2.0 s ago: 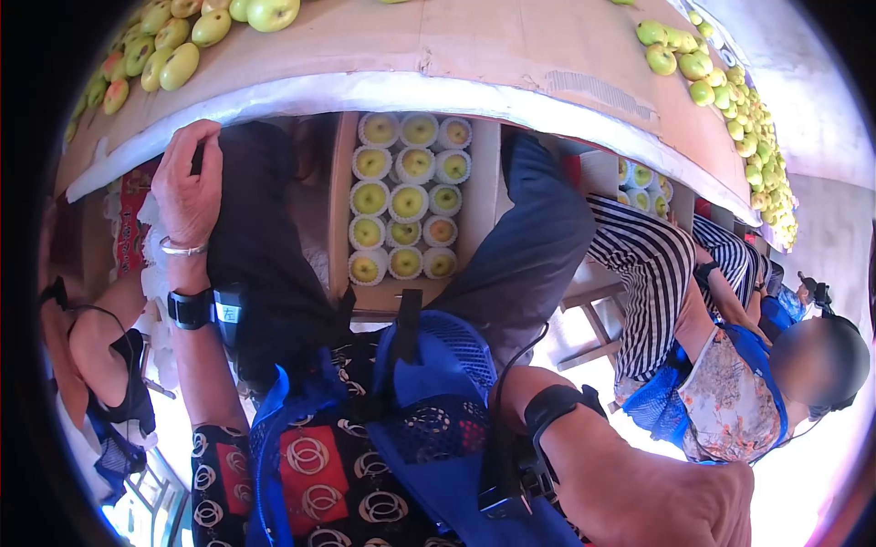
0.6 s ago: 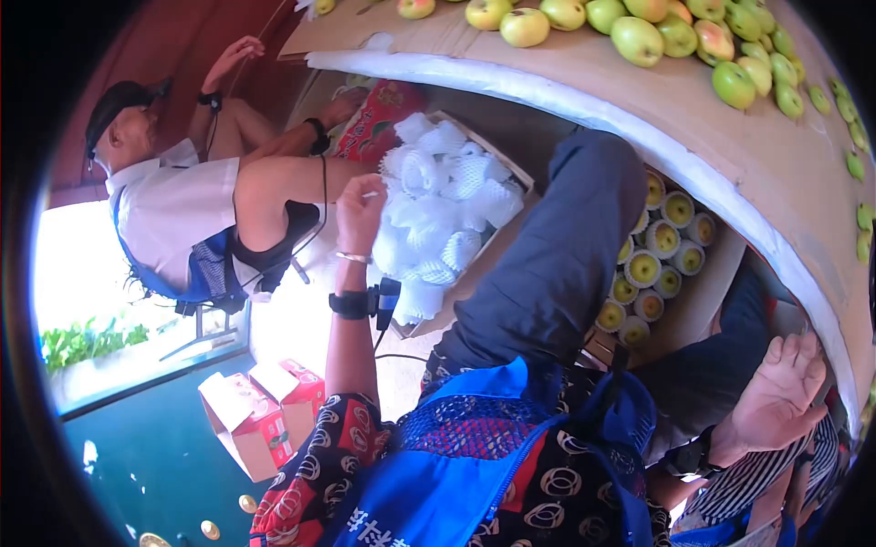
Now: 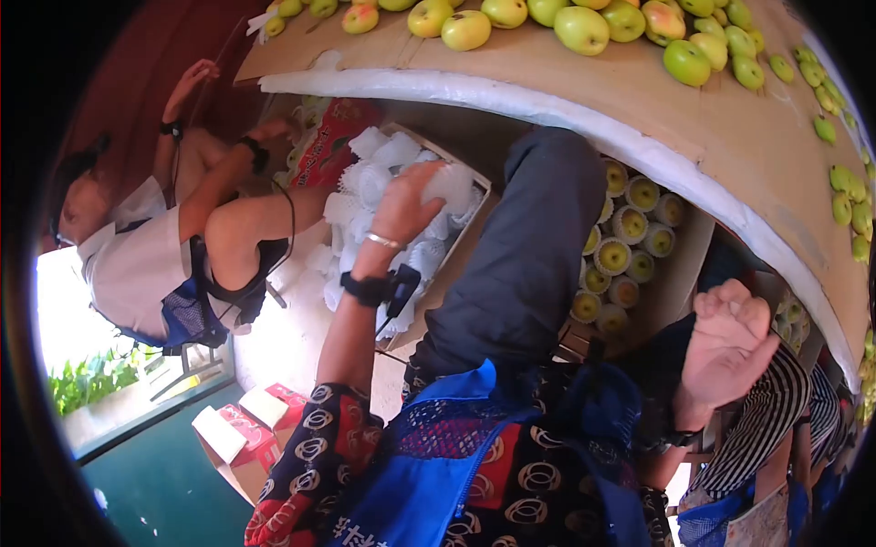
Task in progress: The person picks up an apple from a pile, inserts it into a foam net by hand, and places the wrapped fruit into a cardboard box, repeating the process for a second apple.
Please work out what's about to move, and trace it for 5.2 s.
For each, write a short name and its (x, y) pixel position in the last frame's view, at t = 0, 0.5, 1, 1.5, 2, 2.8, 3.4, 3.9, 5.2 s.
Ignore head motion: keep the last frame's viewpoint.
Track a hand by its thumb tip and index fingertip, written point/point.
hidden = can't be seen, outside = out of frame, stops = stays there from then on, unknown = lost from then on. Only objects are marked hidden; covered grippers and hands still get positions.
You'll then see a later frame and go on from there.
white foam net sleeve: (449, 187) (641, 274) (639, 273) (625, 279) (626, 303) (635, 312) (635, 279) (641, 263) (603, 232)
left hand: (437, 199)/(443, 164) (632, 310)/(646, 228) (625, 281)/(628, 241) (622, 266)/(620, 258) (623, 292)/(631, 268) (632, 306)/(647, 269) (615, 261)/(630, 239) (618, 256)/(626, 234) (598, 266)/(610, 247)
right hand: (781, 344)/(743, 322) (648, 309)/(668, 270) (658, 301)/(656, 268) (654, 293)/(638, 276) (646, 301)/(629, 284) (668, 288)/(654, 265) (665, 291)/(659, 255) (704, 289)/(694, 250) (680, 134)/(699, 119)

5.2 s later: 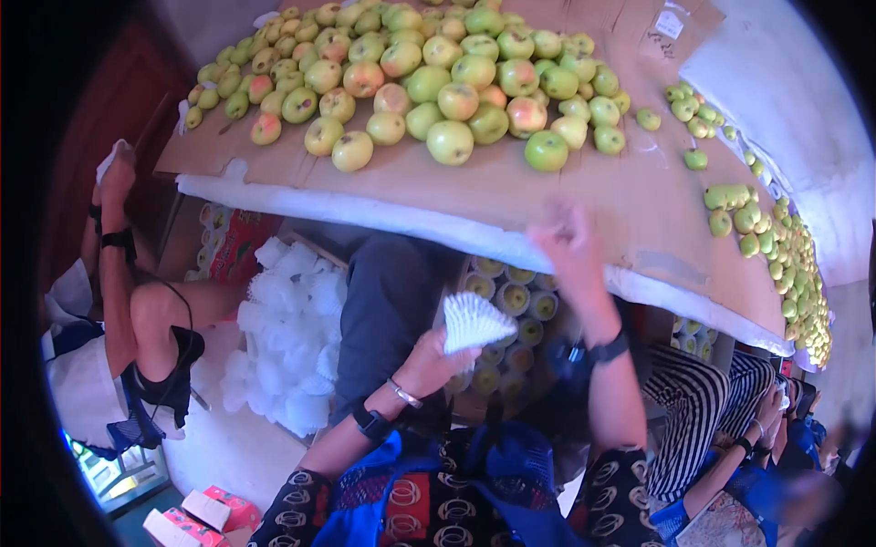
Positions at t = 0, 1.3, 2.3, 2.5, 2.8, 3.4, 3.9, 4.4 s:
white foam net sleeve: (475, 323) (512, 366) (516, 348) (496, 333) (500, 345) (516, 332) (513, 323) (512, 325)
green apple: (546, 150) (587, 343) (557, 359) (523, 367) (523, 358) (527, 351) (509, 348) (500, 344)
left hand: (475, 350)/(483, 333) (492, 368)/(500, 356) (495, 355)/(491, 337) (498, 352)/(495, 345) (495, 362)/(488, 349) (505, 367)/(498, 352) (504, 359)/(492, 317) (500, 354)/(487, 319)
right hand: (529, 232)/(549, 210) (617, 352)/(588, 324) (574, 367)/(560, 336) (523, 385)/(530, 343) (515, 376)/(536, 339) (507, 367)/(553, 328) (533, 358)/(543, 333) (529, 357)/(530, 347)

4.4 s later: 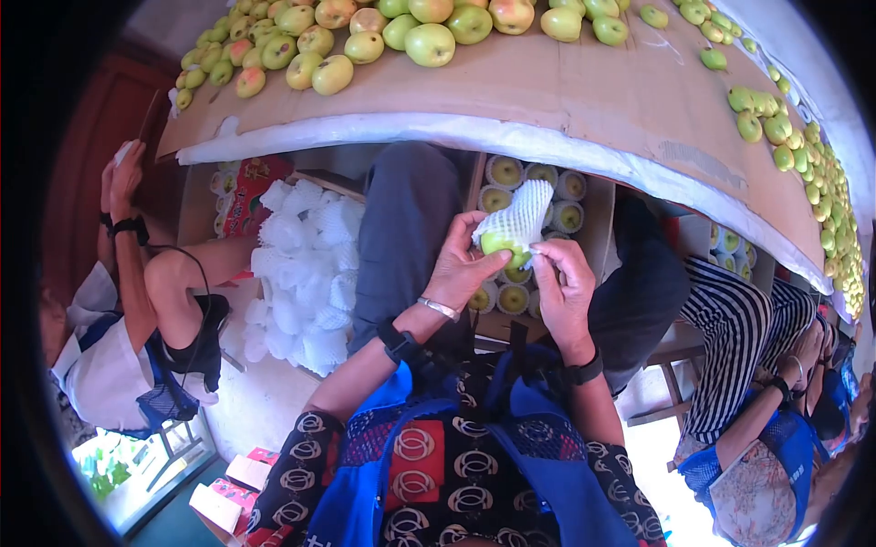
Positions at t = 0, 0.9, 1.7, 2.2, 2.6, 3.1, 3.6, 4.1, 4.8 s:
white foam net sleeve: (517, 219) (536, 224) (523, 226) (513, 229) (521, 240) (518, 239) (532, 247) (523, 278) (490, 256)
green apple: (506, 242) (533, 239) (528, 238) (517, 238) (522, 247) (519, 247) (532, 251) (519, 272) (493, 256)
left hand: (507, 253)/(490, 216) (509, 258)/(512, 232) (506, 256)/(511, 252) (508, 261)/(514, 254) (520, 282)/(522, 265) (511, 263)/(512, 244) (525, 285)/(530, 275) (505, 234)/(522, 226) (458, 214)/(502, 212)
right hand: (540, 254)/(540, 242) (525, 264)/(556, 231) (525, 263)/(536, 236) (517, 262)/(522, 241) (534, 262)/(539, 238) (512, 266)/(539, 243) (535, 258)/(550, 236) (535, 266)/(520, 251) (519, 328)/(527, 282)

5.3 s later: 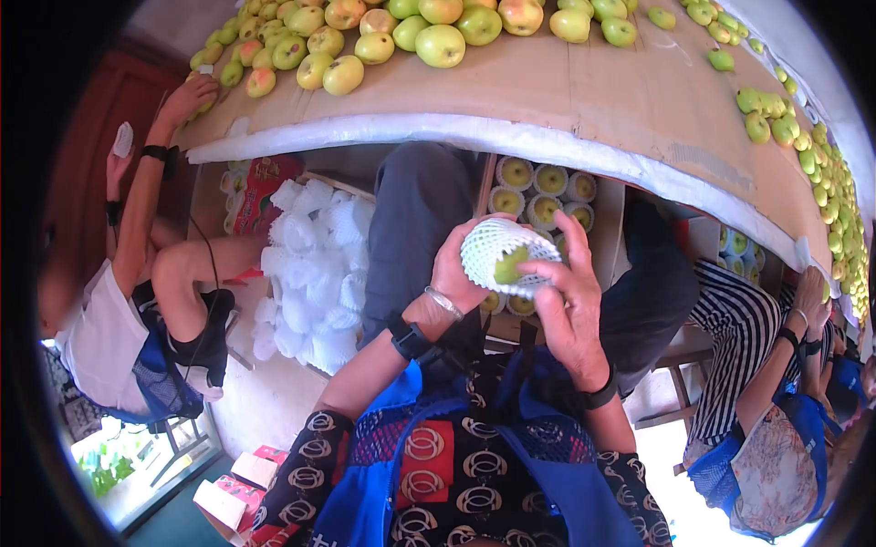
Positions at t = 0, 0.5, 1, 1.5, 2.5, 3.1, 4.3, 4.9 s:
white foam net sleeve: (508, 257) (521, 274) (518, 270) (512, 266) (518, 268) (514, 264) (507, 253) (500, 245)
left hand: (471, 217)/(512, 214) (485, 229)/(515, 224) (482, 226)/(511, 220) (473, 224)/(503, 216) (480, 221)/(511, 219) (507, 242)/(515, 231) (477, 220)/(511, 226) (466, 216)/(501, 211)
right hand: (523, 293)/(531, 270) (510, 280)/(530, 240) (508, 280)/(531, 246) (516, 286)/(534, 249) (526, 289)/(546, 255) (508, 283)/(537, 234) (534, 280)/(535, 252) (528, 284)/(534, 279)

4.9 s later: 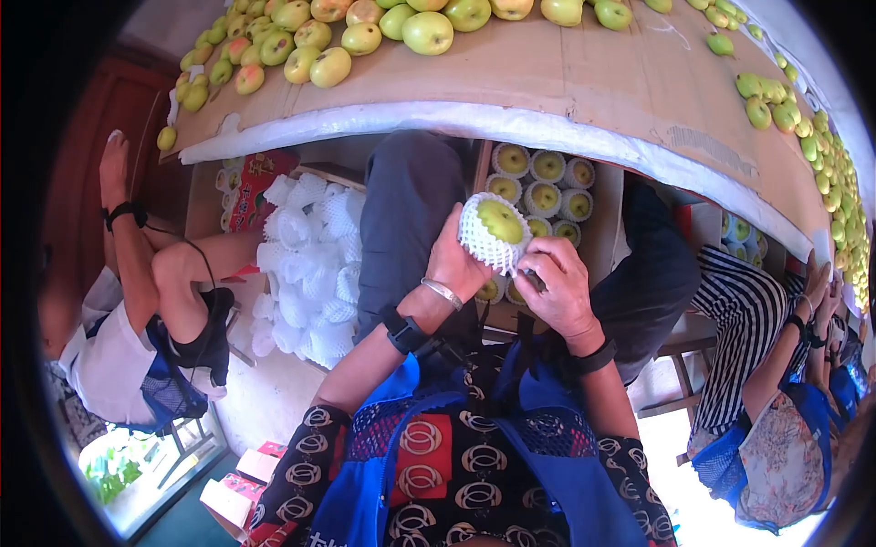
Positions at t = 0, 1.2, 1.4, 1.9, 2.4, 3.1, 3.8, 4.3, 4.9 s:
white foam net sleeve: (494, 234) (524, 238) (524, 238) (522, 265) (523, 267) (523, 253) (506, 243) (481, 241) (486, 229)
green apple: (497, 228) (529, 239) (526, 240) (521, 262) (523, 266) (523, 253) (506, 243) (481, 241) (486, 230)
left hand: (459, 205)/(495, 198) (478, 210)/(509, 202) (520, 240)/(521, 214) (532, 285)/(514, 210) (528, 286)/(521, 217) (532, 269)/(527, 224) (479, 214)/(504, 215) (450, 212)/(479, 212) (447, 205)/(476, 204)
right hand: (524, 273)/(530, 268) (498, 265)/(554, 204) (504, 264)/(554, 204) (526, 241)/(519, 225) (532, 235)/(517, 237) (579, 205)/(556, 185) (539, 221)/(521, 209) (512, 217)/(493, 207) (499, 241)/(498, 220)

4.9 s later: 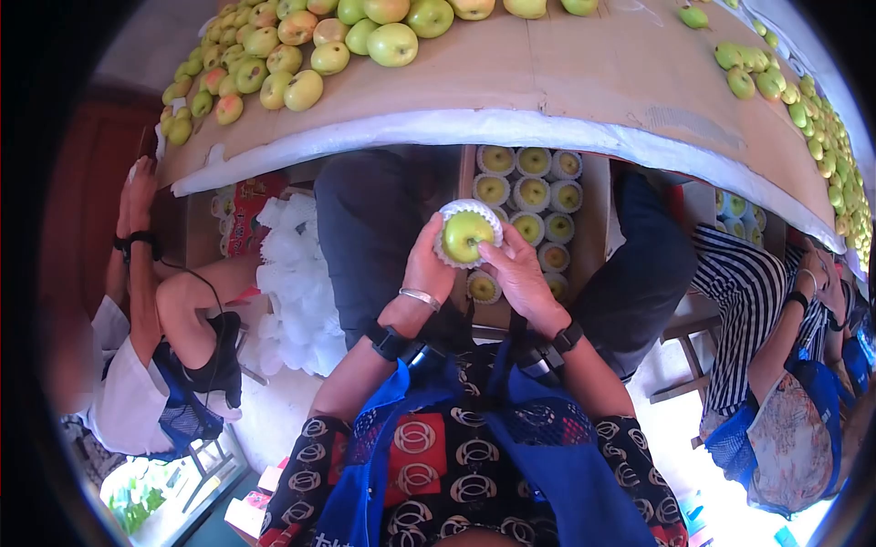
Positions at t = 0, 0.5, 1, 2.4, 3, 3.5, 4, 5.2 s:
white foam net sleeve: (467, 234) (470, 232) (512, 217) (563, 224) stops
green apple: (467, 235) (469, 234) (514, 217) (563, 224) stops
left hand: (429, 214)/(458, 209) (428, 215)/(460, 212) (431, 205)/(445, 207) (476, 223)/(478, 211) (477, 227)/(479, 213) (480, 231)/(485, 216) (483, 231)/(489, 220) (341, 287)/(341, 270)
right hand: (482, 244)/(481, 223) (482, 245)/(480, 225) (528, 224)/(516, 216) (572, 224)/(567, 225) (556, 236)/(554, 242) (529, 239)/(523, 240) (518, 249)/(529, 239) (473, 273)/(471, 272)

